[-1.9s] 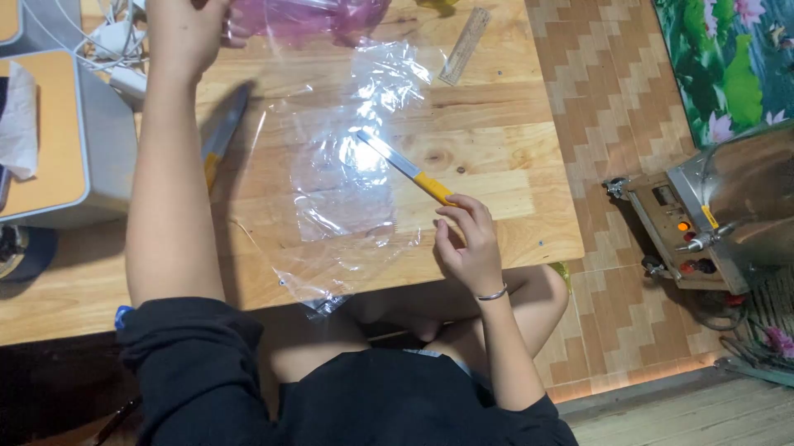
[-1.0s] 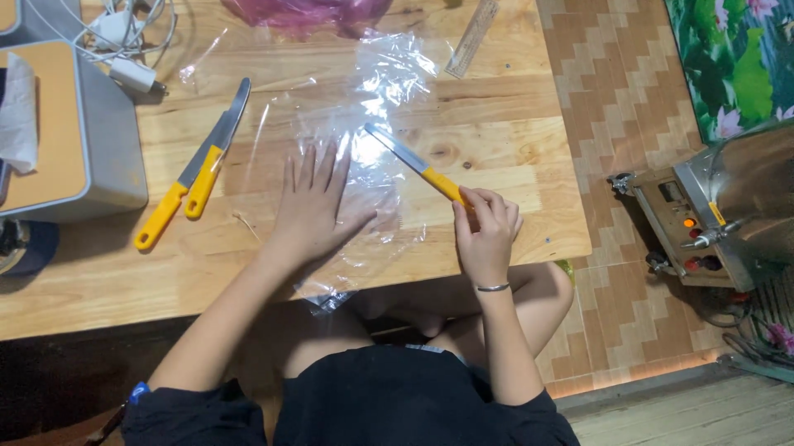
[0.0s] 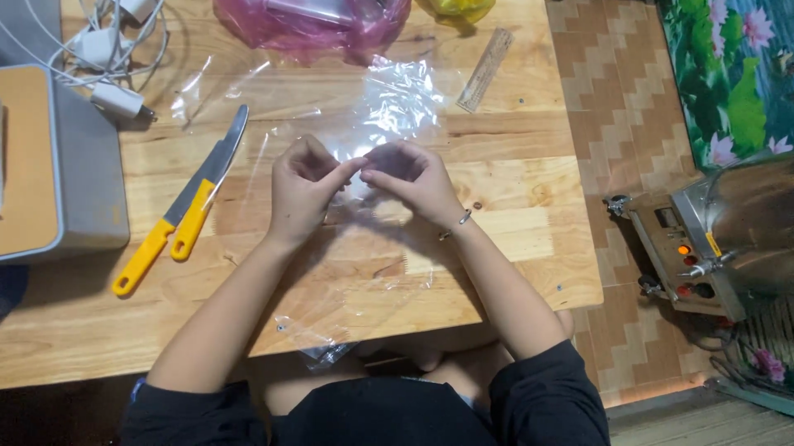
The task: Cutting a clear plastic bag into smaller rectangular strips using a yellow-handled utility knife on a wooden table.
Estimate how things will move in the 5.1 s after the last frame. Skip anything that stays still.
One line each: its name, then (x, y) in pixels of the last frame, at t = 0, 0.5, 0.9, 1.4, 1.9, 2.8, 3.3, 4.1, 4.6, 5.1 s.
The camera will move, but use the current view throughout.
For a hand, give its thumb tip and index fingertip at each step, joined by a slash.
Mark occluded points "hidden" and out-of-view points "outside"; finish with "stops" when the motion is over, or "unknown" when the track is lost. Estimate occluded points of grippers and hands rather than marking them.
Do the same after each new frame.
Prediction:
left hand: (363, 161)/(333, 170) (339, 141)/(340, 138) (337, 137)/(338, 129) (331, 135)/(335, 125) (328, 133)/(330, 125) (329, 141)/(314, 115) (344, 162)/(352, 121) (353, 162)/(346, 113) (318, 129)/(321, 117) (341, 146)/(298, 100)
right hand: (360, 181)/(364, 156) (378, 144)/(366, 146) (376, 148)/(372, 146) (382, 144)/(376, 142) (382, 145)/(373, 146) (401, 136)/(393, 132) (407, 130)/(399, 127) (404, 141)/(396, 141) (390, 151)/(382, 152) (392, 149)/(384, 148)

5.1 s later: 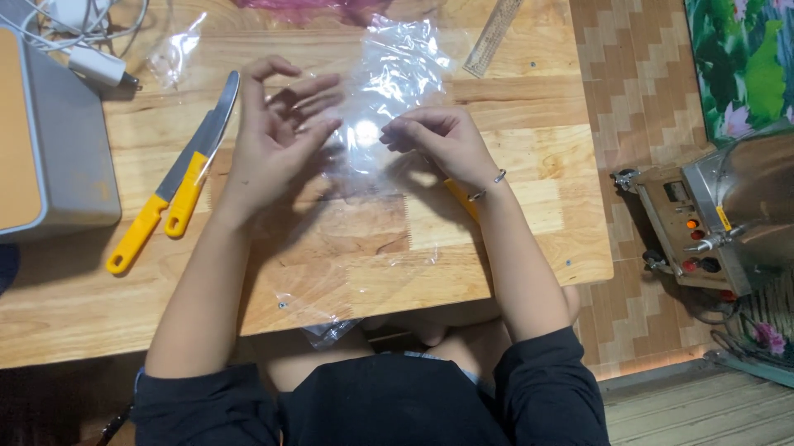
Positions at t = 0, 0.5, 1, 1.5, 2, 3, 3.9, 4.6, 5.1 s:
clear plastic bag: (345, 208) (346, 209) (342, 211) (340, 231) (339, 234) (344, 207) (343, 224) (346, 217) (344, 214)
left hand: (343, 122)/(296, 68) (332, 122)/(310, 93) (342, 187)/(344, 135) (361, 233)/(374, 185) (352, 230)/(364, 184) (303, 152)/(296, 111) (390, 194)/(392, 183) (362, 188)/(371, 187) (367, 185)/(368, 182)
right hand: (397, 125)/(389, 125) (408, 108)/(397, 112) (476, 89)/(405, 74) (370, 229)/(374, 222) (374, 233)/(375, 230) (425, 159)/(429, 159) (411, 186)/(416, 188) (416, 180)/(420, 182) (385, 189)/(383, 177)

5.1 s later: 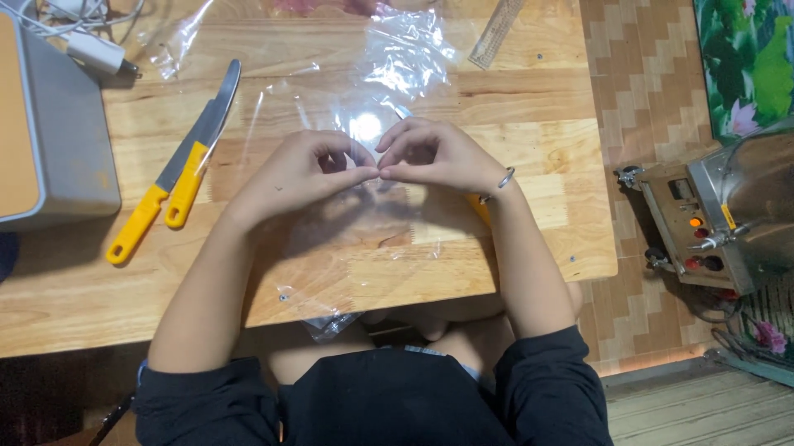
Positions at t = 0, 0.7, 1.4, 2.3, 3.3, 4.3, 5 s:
yellow-handled knife: (473, 197) (473, 197) (473, 197) (540, 255) (597, 309) (607, 309) (582, 305)
clear plastic bag: (345, 206) (345, 206) (346, 200) (370, 219) (382, 182) stops
left hand: (369, 177)/(370, 174) (368, 170)/(369, 167) (330, 140)/(334, 135) (405, 193)/(402, 187) (497, 223)/(506, 192) (485, 224)/(480, 220) (489, 217)/(487, 214)
right hand: (387, 181)/(385, 169) (390, 171)/(391, 167) (437, 128)/(440, 125) (533, 273)/(550, 265) (577, 317)/(587, 307) (584, 319)/(598, 307) (556, 314)/(569, 301)

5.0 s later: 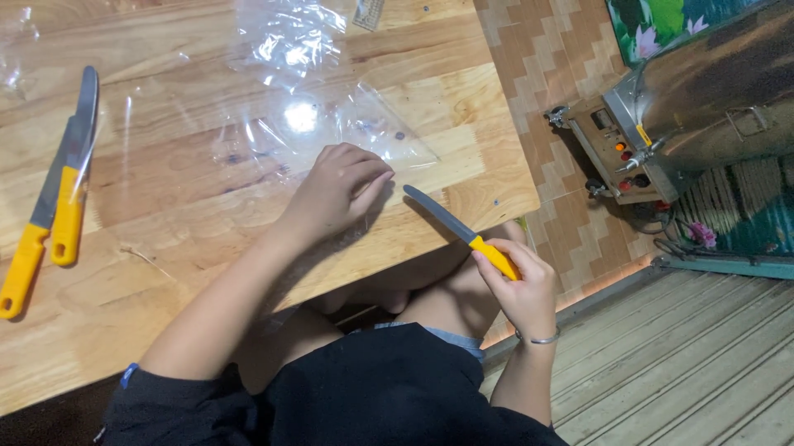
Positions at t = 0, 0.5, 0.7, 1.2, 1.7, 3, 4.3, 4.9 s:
yellow-handled knife: (474, 240) (448, 192) (451, 189) (460, 176) (464, 172) (443, 160) (428, 140) (415, 128)
left hand: (387, 178)/(387, 175) (406, 175)/(358, 106) (406, 176)/(356, 113) (410, 182)/(355, 114) stops
right hand: (477, 257)/(487, 241) (449, 207)/(462, 194) (450, 202)/(463, 185) (463, 191)/(475, 177) (468, 190)/(479, 172) (446, 174)/(454, 159) (434, 157)/(442, 143) (426, 143)/(434, 132)

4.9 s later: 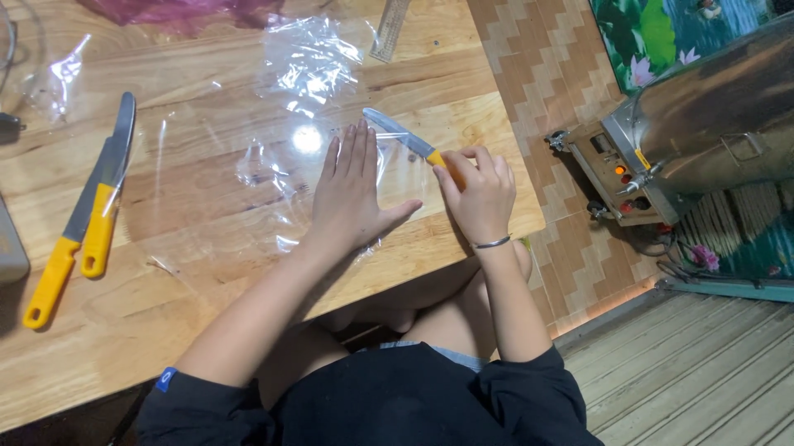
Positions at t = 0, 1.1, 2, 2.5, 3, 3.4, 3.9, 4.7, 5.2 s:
yellow-handled knife: (431, 154) (435, 145) (427, 149) (427, 149) (427, 149) (427, 149) (427, 149) (429, 175) (440, 170)
clear plastic bag: (288, 183) (289, 180) (287, 187) (283, 206) (265, 224) (240, 245) (257, 258) (240, 278) (270, 228)
small clear plastic piece: hidden hidden hidden (376, 144) (276, 118) (46, 101) (70, 85) stops
left hand: (424, 202)/(368, 135) (423, 202)/(370, 135) (349, 138)/(340, 105) (376, 144)/(355, 98) (250, 99)/(241, 81) outside (225, 242)/(146, 174) (258, 338)/(257, 309) (232, 208)/(232, 197)
right hand: (435, 166)/(443, 156) (438, 155)/(447, 145) (430, 178)/(436, 174) (426, 123)/(435, 116) (323, 162)/(313, 152) (295, 308)/(219, 260) (317, 260)/(277, 215) (450, 199)/(457, 189) (466, 194)/(467, 178)

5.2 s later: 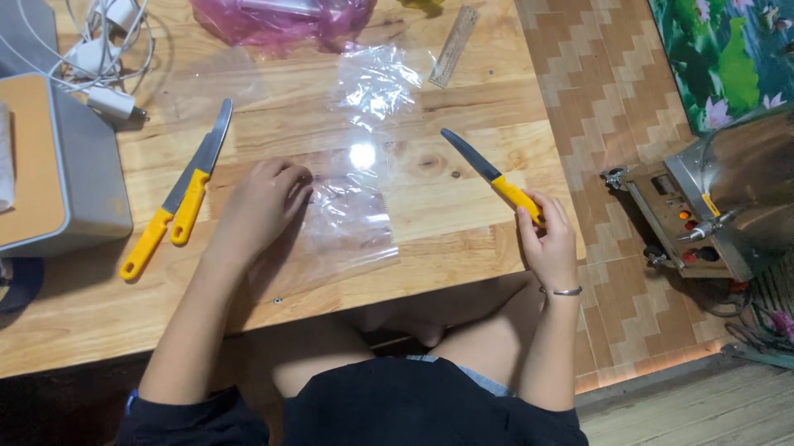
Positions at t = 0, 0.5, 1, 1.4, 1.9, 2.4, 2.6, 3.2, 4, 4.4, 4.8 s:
clear plastic bag: (333, 213) (350, 205) (325, 177) (348, 166) (339, 144) (341, 143) (342, 143) (344, 144) (349, 174) (353, 171) (341, 174)
left hand: (305, 191)/(306, 182) (326, 186)/(330, 180) (304, 149)/(307, 129) (299, 152)/(308, 146) (278, 128)/(284, 121) (278, 129)/(284, 118) (277, 129)/(283, 118) (278, 129)/(286, 112) (302, 154)/(297, 156) (317, 154)/(327, 126) (323, 157)/(336, 138)
right hand: (519, 208)/(522, 193) (470, 181)/(487, 150) (383, 212)/(356, 116) (395, 123)/(388, 117) (398, 109)/(390, 99) (404, 107)/(398, 97) (405, 108)/(399, 97) (406, 108)/(403, 96) (394, 144)/(395, 129) (393, 144)/(394, 109) (358, 164)/(349, 141)

